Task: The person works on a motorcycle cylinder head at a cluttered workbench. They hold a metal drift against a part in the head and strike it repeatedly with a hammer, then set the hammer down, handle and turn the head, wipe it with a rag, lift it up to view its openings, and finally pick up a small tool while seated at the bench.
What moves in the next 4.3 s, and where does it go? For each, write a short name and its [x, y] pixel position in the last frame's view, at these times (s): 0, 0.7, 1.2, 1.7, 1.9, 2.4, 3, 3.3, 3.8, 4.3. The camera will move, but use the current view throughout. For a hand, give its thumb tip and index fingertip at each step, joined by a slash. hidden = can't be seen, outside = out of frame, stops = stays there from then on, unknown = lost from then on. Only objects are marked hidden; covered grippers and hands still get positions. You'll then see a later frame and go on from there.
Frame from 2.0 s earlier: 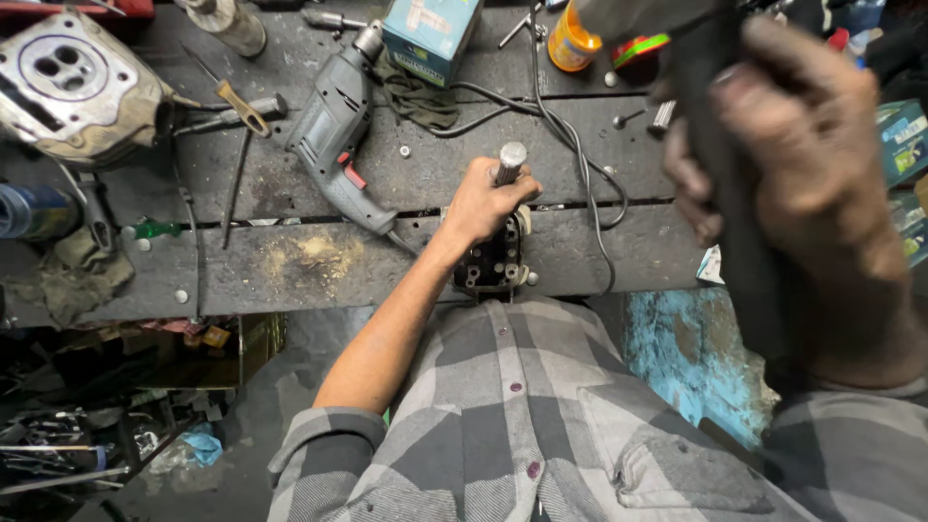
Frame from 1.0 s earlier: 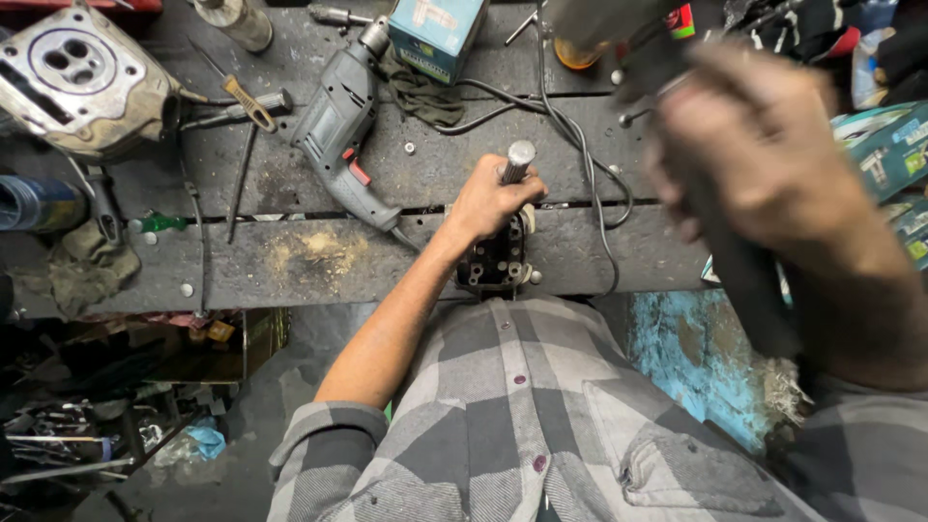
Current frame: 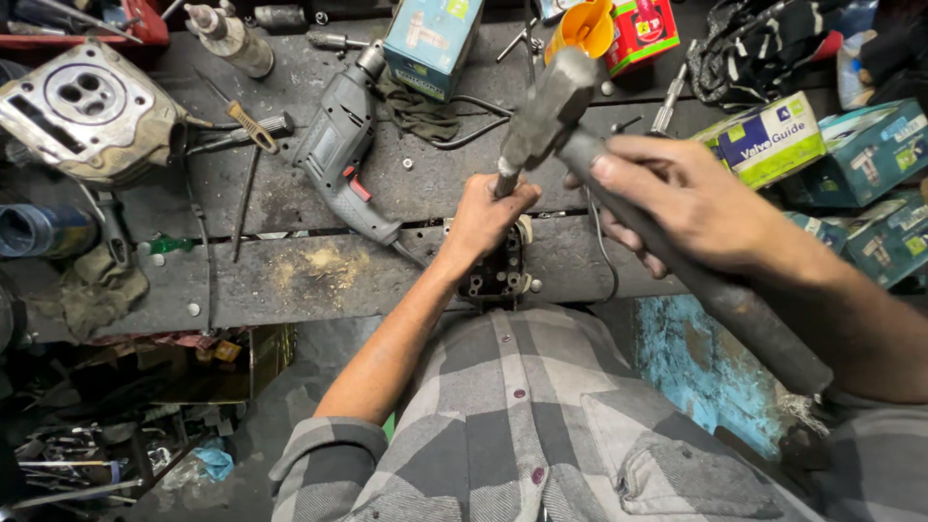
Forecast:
steel hammer with dark handle: [645, 210] [634, 200] [641, 193] [857, 166] [718, 149] [828, 221] [801, 123] [842, 112] [855, 142] [623, 225]
right hand: [613, 169]/[601, 196] [608, 173]/[600, 199] [603, 172]/[609, 193] [849, 103]/[779, 94] [654, 132]/[633, 136] [847, 88]/[771, 85] [779, 94]/[726, 115] [756, 62]/[711, 74] [901, 99]/[793, 134] [603, 188]/[594, 217]

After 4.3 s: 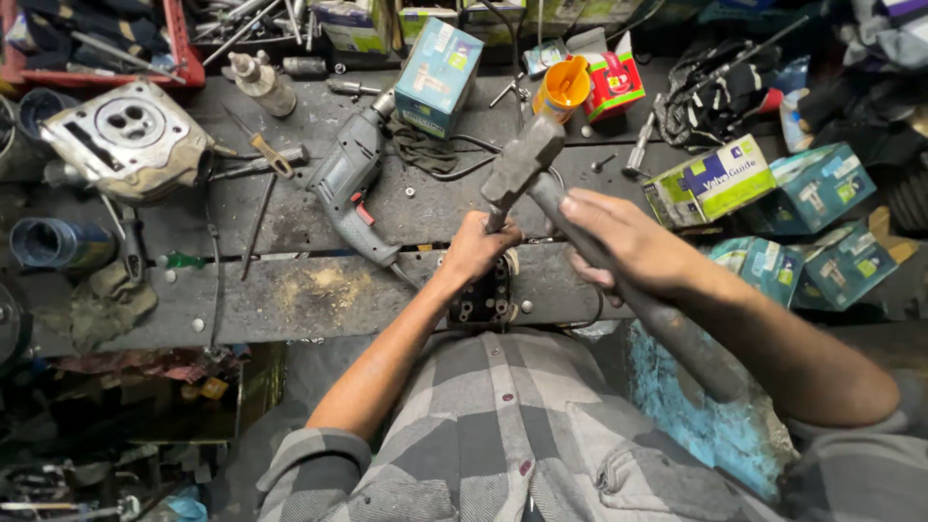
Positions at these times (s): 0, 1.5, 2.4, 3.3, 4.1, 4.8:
steel hammer with dark handle: [597, 249] [606, 260] [719, 180] [793, 175] [764, 144] [764, 166]
right hand: [578, 217]/[572, 242] [574, 220]/[556, 243] [707, 176]/[663, 189] [840, 125]/[770, 124] [816, 96]/[758, 96] [783, 109]/[741, 114]

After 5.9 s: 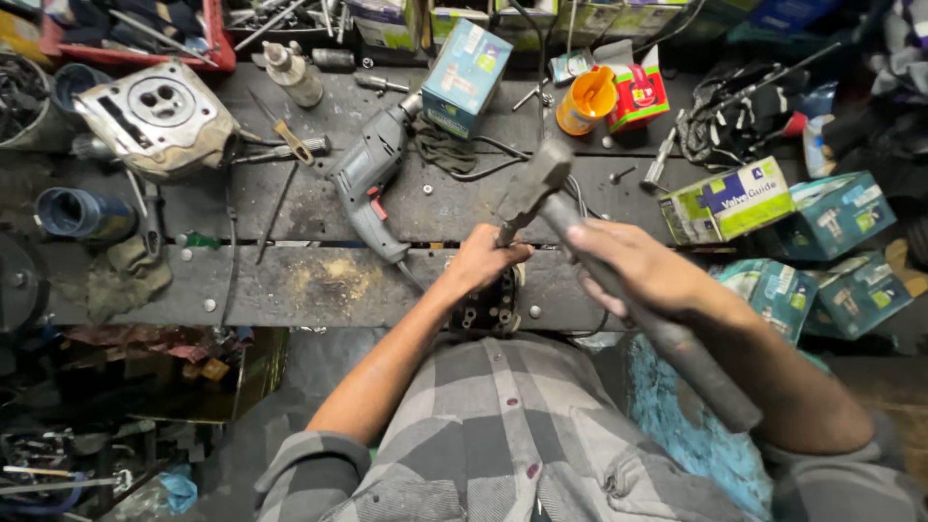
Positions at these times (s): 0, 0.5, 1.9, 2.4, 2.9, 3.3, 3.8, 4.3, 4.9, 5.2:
steel hammer with dark handle: [612, 276] [636, 290] [616, 250] [736, 196] [594, 229] [712, 133] [703, 162] [592, 255] [639, 161] [604, 231]
knurled metal drift: [505, 236] [426, 158] [499, 217] [505, 218] [507, 222] [501, 222] [504, 220] [505, 226] [498, 222] [496, 223]
left hand: [527, 250]/[507, 259] [447, 169]/[447, 173] [540, 213]/[503, 235] [533, 227]/[508, 238] [534, 237]/[518, 239] [530, 233]/[511, 241] [532, 229]/[515, 238] [530, 235]/[520, 234] [526, 237]/[508, 242] [523, 234]/[508, 240]
right hand: [573, 239]/[567, 264] [623, 265]/[613, 280] [602, 250]/[621, 211] [690, 166]/[683, 131] [536, 203]/[533, 206] [722, 138]/[704, 112] [672, 175]/[639, 195] [527, 209]/[521, 223] [582, 162]/[577, 169] [582, 186]/[573, 220]

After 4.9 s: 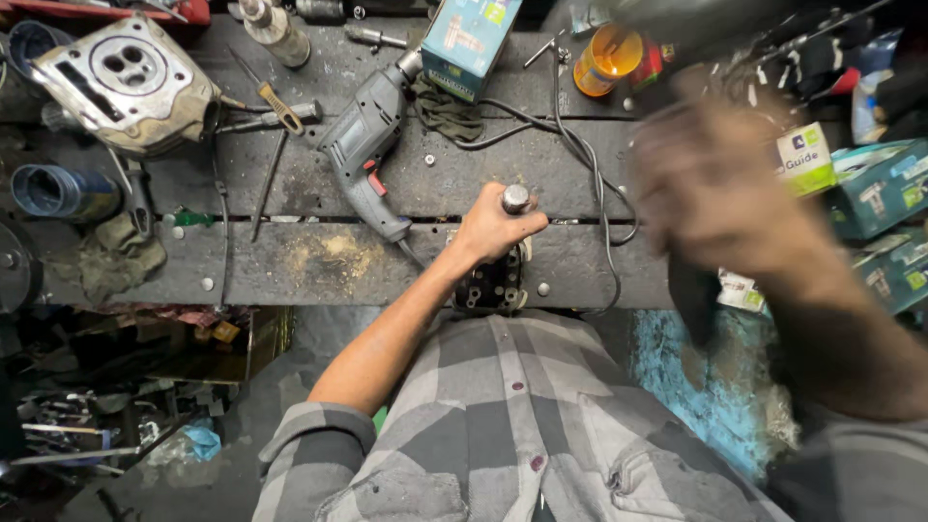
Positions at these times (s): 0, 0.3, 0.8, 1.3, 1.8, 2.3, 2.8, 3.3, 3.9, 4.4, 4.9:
steel hammer with dark handle: [696, 160] [641, 233] [613, 247] [646, 256] [642, 282] [710, 180] [614, 257] [787, 162] [837, 192] [628, 236] [641, 264]
knurled metal drift: [512, 204] [509, 205] [512, 205] [460, 168] [495, 203] [517, 214] [515, 217] [512, 207] [508, 199] [507, 194] [412, 179]
left hand: [543, 221]/[523, 226] [540, 218]/[523, 225] [540, 225]/[525, 227] [508, 166]/[488, 187] [535, 195]/[497, 214] [541, 225]/[517, 228] [539, 234]/[524, 233] [541, 225]/[515, 230] [540, 217]/[516, 223] [543, 213]/[524, 217] [459, 163]/[432, 196]
right hand: [625, 160]/[615, 162] [620, 182]/[604, 218] [579, 195]/[586, 209] [612, 227]/[605, 233] [606, 250]/[601, 258] [686, 179]/[659, 183] [545, 194]/[561, 231] [799, 100]/[718, 156] [904, 123]/[777, 174] [612, 178]/[588, 226] [626, 222]/[616, 238]

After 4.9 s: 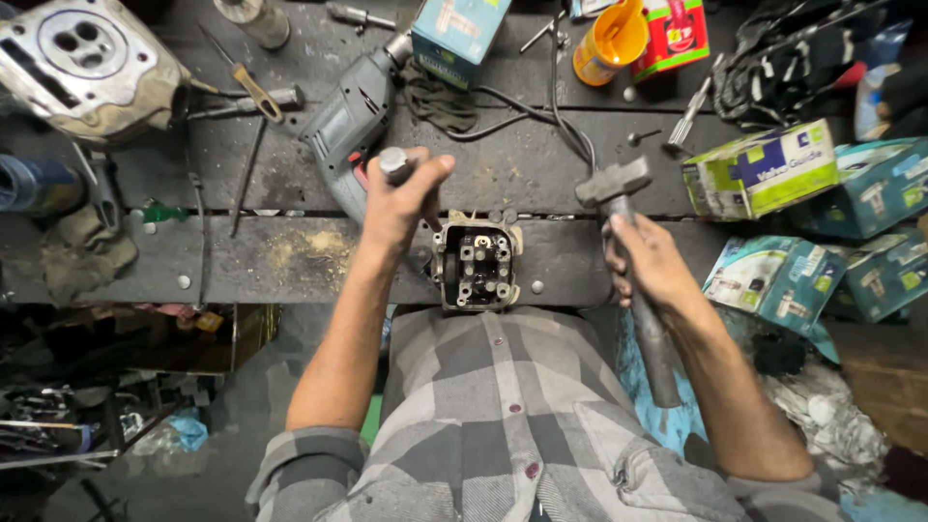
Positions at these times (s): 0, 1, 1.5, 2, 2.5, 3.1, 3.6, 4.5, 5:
steel hammer with dark handle: [634, 261] [635, 201] [647, 180] [618, 225] [552, 212] [559, 202] stops
knurled metal drift: [399, 174] [501, 206] [501, 202] [442, 110] [453, 101] [422, 131] stops
small motorcycle cylinder head: [477, 262] [477, 262] [477, 262] [477, 262] [477, 262] [477, 262] [479, 261] [486, 160] [479, 186]
small engine valve: [644, 136] [644, 136] [644, 136] [644, 136] [644, 136] [644, 136] [608, 175] [548, 237] [536, 193]
left hand: [448, 160]/[420, 194] [531, 222]/[514, 223] [528, 222]/[512, 224] [464, 119]/[448, 100] [422, 121]/[434, 79] [442, 154]/[434, 117] [491, 259]/[434, 208] [439, 242]/[424, 214] [468, 224]/[443, 218]
right hand: [619, 219]/[608, 234] [620, 198]/[611, 203] [553, 143]/[574, 183] [589, 212]/[597, 216] [547, 222]/[570, 205] [643, 153]/[646, 139] [581, 222]/[589, 211] [545, 244]/[532, 215] [528, 192]/[550, 153]

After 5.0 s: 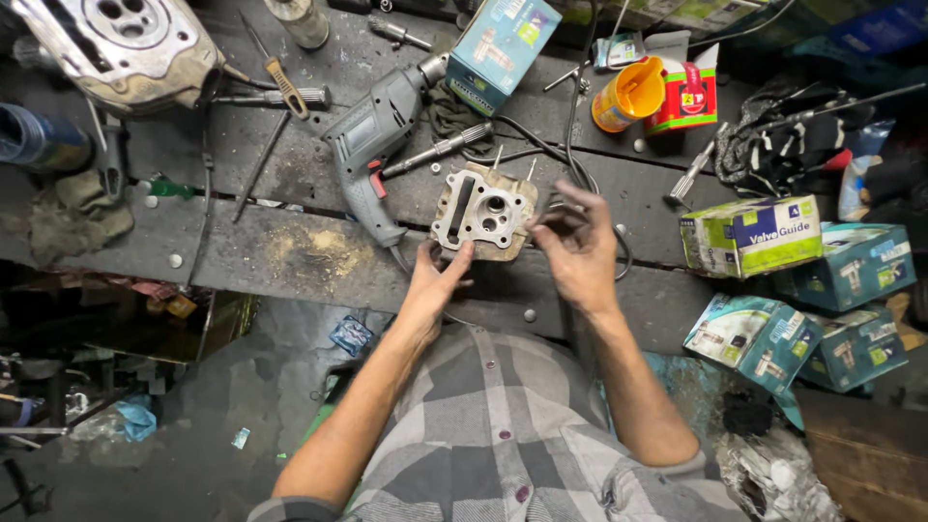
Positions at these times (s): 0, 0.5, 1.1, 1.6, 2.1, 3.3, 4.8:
small engine valve: [539, 226] [502, 208] [493, 222] hidden hidden hidden hidden
right hand: [533, 224]/[559, 191] [500, 211]/[517, 200] [501, 241]/[496, 215] [498, 261]/[487, 222] [496, 261]/[489, 218] [496, 249]/[485, 216] [492, 229]/[495, 213]

